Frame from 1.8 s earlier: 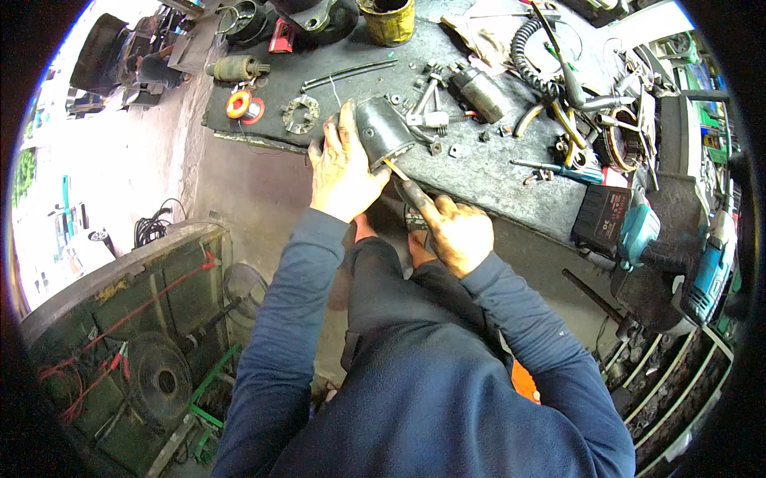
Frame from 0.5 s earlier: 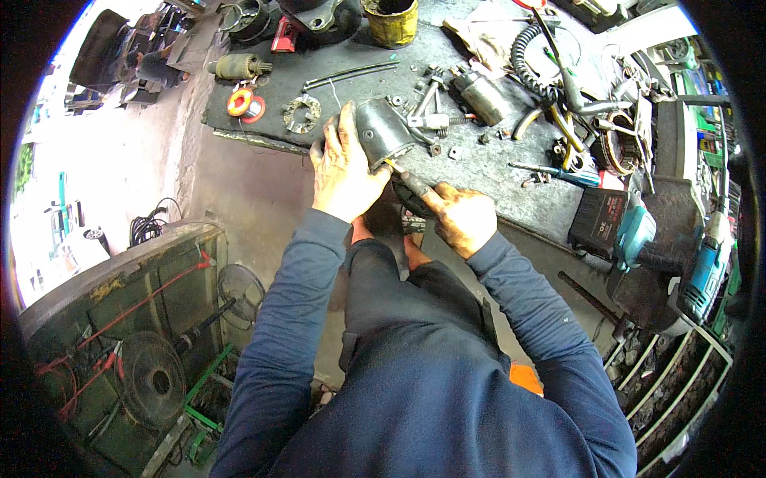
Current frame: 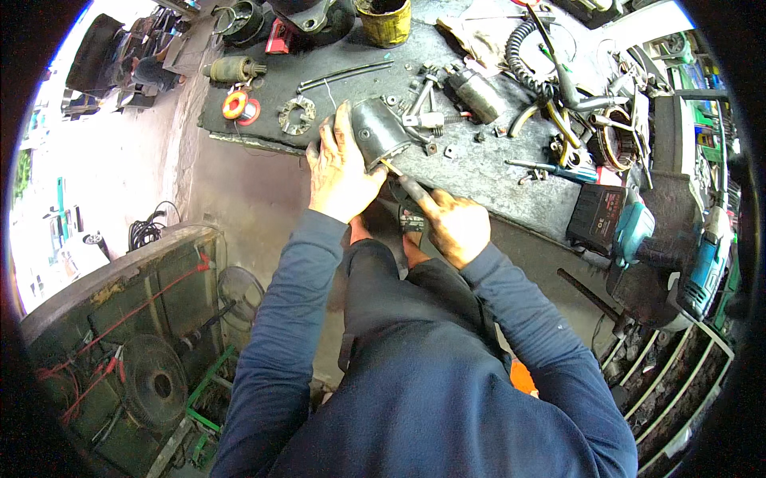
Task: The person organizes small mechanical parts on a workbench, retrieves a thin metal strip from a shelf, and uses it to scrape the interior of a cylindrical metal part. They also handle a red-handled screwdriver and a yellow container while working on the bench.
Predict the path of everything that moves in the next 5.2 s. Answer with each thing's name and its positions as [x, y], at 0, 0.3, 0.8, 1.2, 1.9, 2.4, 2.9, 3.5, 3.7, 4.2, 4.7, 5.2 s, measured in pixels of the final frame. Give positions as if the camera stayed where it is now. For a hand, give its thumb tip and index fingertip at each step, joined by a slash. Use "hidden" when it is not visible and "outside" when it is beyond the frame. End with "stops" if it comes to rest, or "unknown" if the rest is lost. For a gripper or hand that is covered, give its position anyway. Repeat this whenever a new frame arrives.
left hand: [384, 165]/[343, 104] [385, 166]/[342, 104] [383, 169]/[344, 105] [380, 172]/[343, 105] [386, 172]/[342, 107] [381, 174]/[345, 109] [379, 179]/[344, 106] [374, 179]/[341, 105] [375, 179]/[344, 103] [377, 178]/[343, 106] stops
right hand: [434, 223]/[409, 185] [434, 216]/[407, 178] [442, 227]/[419, 187] [428, 222]/[409, 187] [411, 217]/[405, 188] [422, 220]/[411, 190] [426, 212]/[411, 190] [422, 208]/[407, 189] [425, 212]/[412, 192] [421, 216]/[411, 195] [423, 208]/[415, 194] [431, 213]/[417, 192]

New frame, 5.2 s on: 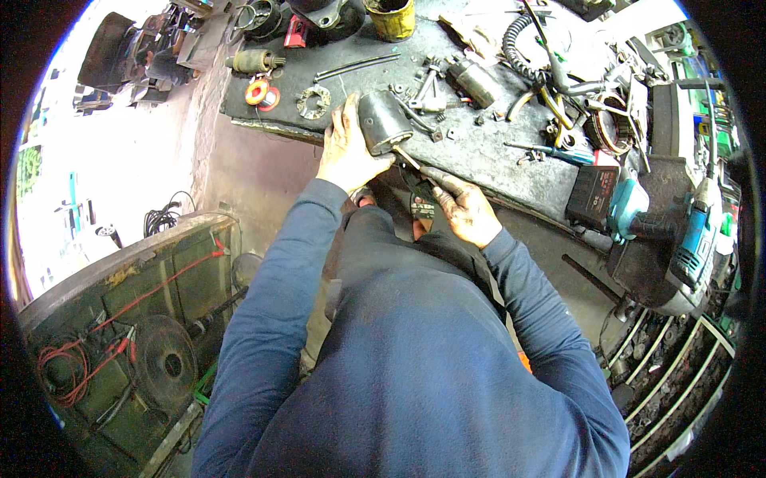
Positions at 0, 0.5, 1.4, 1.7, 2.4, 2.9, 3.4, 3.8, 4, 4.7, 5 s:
thin orange metal strip: [407, 158] [402, 157] [404, 157] [403, 154] [418, 160] [410, 155] [411, 159] [413, 168] [407, 166] [391, 163] [392, 161]
left hand: [387, 155]/[354, 92] [393, 152]/[355, 93] [387, 154]/[354, 92] [387, 153]/[355, 93] [394, 155]/[363, 95] [393, 159]/[362, 96] [391, 157]/[357, 95] [392, 161]/[373, 91] [387, 159]/[375, 95] stops
right hand: [436, 190]/[423, 171] [423, 190]/[414, 173] [431, 180]/[427, 172] [435, 178]/[426, 168] [438, 175]/[431, 160] [419, 165]/[413, 152] [430, 189]/[425, 172] [425, 192]/[419, 168] [419, 186]/[411, 167] [405, 182]/[393, 164] [410, 184]/[398, 166]

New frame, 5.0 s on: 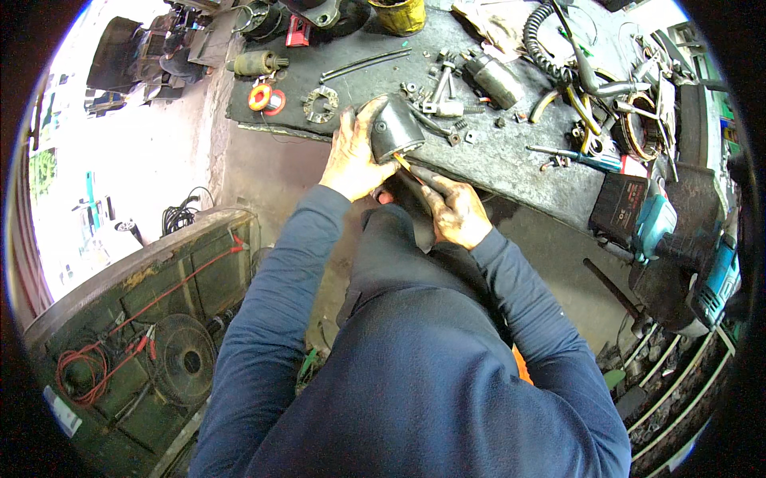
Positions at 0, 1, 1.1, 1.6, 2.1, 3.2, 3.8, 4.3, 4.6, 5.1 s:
thin orange metal strip: [406, 166] [428, 166] [429, 172] [428, 168] [427, 166] [415, 158] [413, 161] [416, 161] [414, 167] [408, 159]
right hand: [425, 191]/[412, 170] [441, 188]/[430, 168] [437, 186]/[427, 167] [438, 181]/[429, 164] [440, 187]/[433, 169] [436, 189]/[433, 181] [434, 189]/[426, 170] [436, 187]/[428, 173] [429, 184]/[431, 180] [428, 183]/[429, 177]

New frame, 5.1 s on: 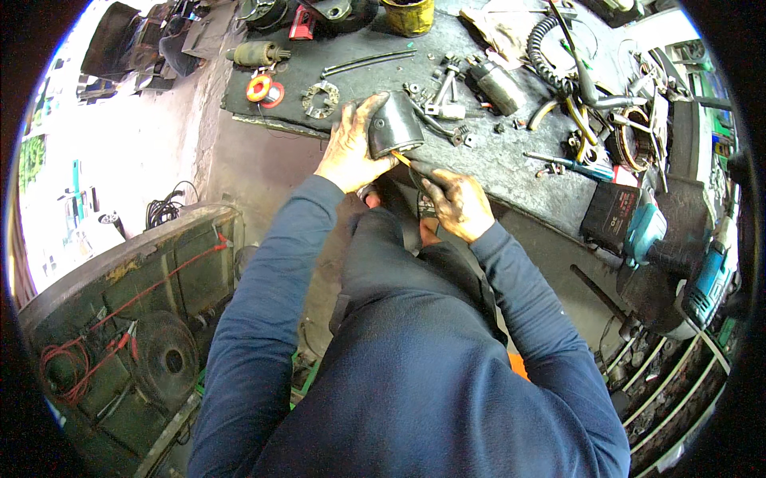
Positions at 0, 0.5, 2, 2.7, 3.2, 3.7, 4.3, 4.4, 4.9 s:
thin orange metal strip: [405, 160] [402, 160] [411, 178] [405, 170] [405, 168] [422, 172] [413, 166] stops
right hand: [424, 185]/[424, 180] [425, 183]/[422, 175] [424, 194]/[418, 174] [411, 188]/[405, 171] [412, 187]/[405, 170] [433, 195]/[427, 177] [423, 188]/[418, 171] stops

